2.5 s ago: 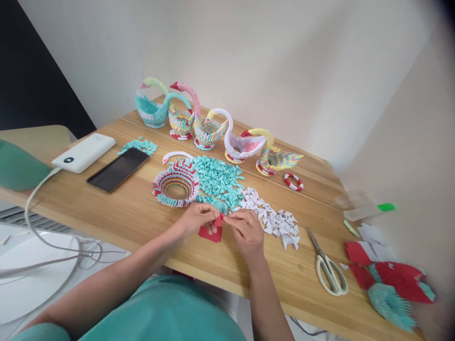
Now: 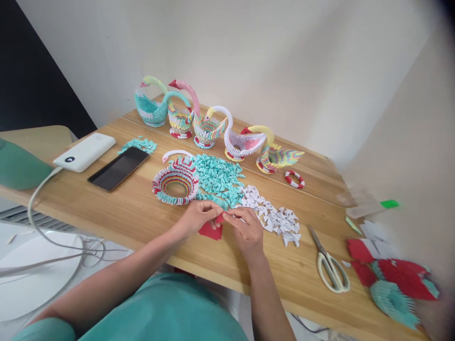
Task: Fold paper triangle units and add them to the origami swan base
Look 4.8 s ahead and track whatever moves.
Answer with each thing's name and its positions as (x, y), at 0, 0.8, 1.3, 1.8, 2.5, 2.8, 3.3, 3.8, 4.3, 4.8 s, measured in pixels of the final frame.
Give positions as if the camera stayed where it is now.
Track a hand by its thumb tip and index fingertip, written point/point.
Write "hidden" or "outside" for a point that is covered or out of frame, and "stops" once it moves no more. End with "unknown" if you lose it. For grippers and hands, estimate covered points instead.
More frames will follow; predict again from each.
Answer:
small folded red paper piece: (220, 218) (225, 219) (227, 210) (227, 211) (230, 217) (225, 221) (226, 217) (226, 215) (224, 218) (222, 216)
right hand: (232, 217)/(221, 216) (230, 215)/(229, 222) (233, 213)/(230, 211) (231, 212)/(228, 217) (234, 216)/(226, 216) (232, 217)/(222, 217) (229, 214)/(227, 222) (233, 210)/(225, 216) (227, 214)/(224, 215) (231, 214)/(225, 213)

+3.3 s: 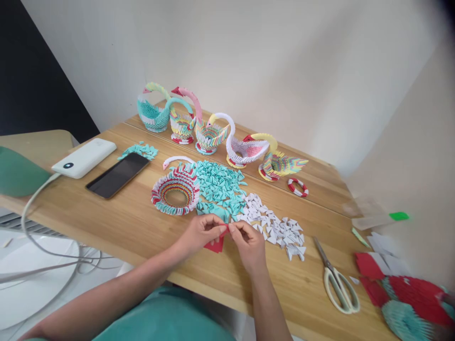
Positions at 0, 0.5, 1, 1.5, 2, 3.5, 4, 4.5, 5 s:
left hand: (228, 227)/(222, 232) (228, 226)/(222, 232) (228, 225)/(221, 232) (225, 222)/(220, 230) (227, 224)/(220, 232) (227, 231)/(224, 234) (224, 229)/(221, 237) (221, 235)/(223, 238) (222, 235)/(223, 239)
right hand: (230, 226)/(228, 234) (234, 222)/(226, 228) (228, 226)/(225, 227) (232, 226)/(226, 224) (231, 231)/(223, 231) (230, 229)/(228, 223) (228, 228)/(224, 219) (229, 230)/(228, 235) (228, 231)/(228, 237)

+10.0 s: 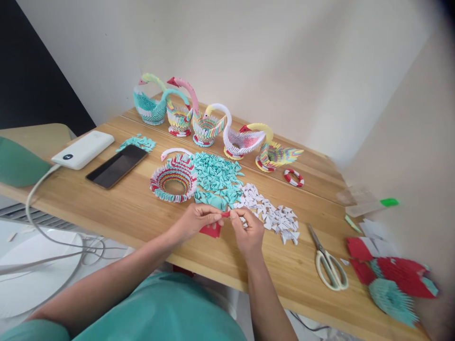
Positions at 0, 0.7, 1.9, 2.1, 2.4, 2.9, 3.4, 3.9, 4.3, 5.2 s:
small folded red paper piece: (225, 215) (226, 215) (227, 218) (228, 218) (227, 218) (225, 216) (229, 211) (226, 209) (230, 206) (234, 196)
left hand: (223, 216)/(223, 221) (225, 217)/(224, 223) (222, 220)/(223, 223) (223, 220)/(224, 223) (223, 221)/(225, 222) (220, 217)/(219, 219) (223, 211)/(220, 217) (223, 210)/(223, 216) (229, 209)/(227, 213) (234, 197)/(227, 205)
right hand: (232, 212)/(229, 218) (232, 212)/(229, 219) (232, 211)/(231, 222) (231, 211)/(231, 223) (230, 212)/(230, 224) (228, 214)/(227, 224) (228, 213)/(226, 216) (230, 208)/(229, 213) (233, 207)/(231, 208) (239, 195)/(236, 199)

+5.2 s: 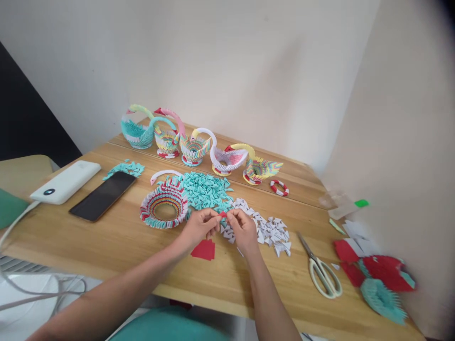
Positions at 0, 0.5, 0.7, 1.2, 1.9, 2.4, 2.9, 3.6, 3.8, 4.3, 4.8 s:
left hand: (224, 216)/(217, 225) (223, 217)/(220, 219) (222, 216)/(217, 221) (221, 213)/(217, 225) (221, 215)/(218, 222) (222, 215)/(217, 220) (220, 216)/(218, 221) (224, 221)/(219, 216) (221, 221)/(220, 213) (219, 220)/(220, 219) (221, 217)/(219, 217)

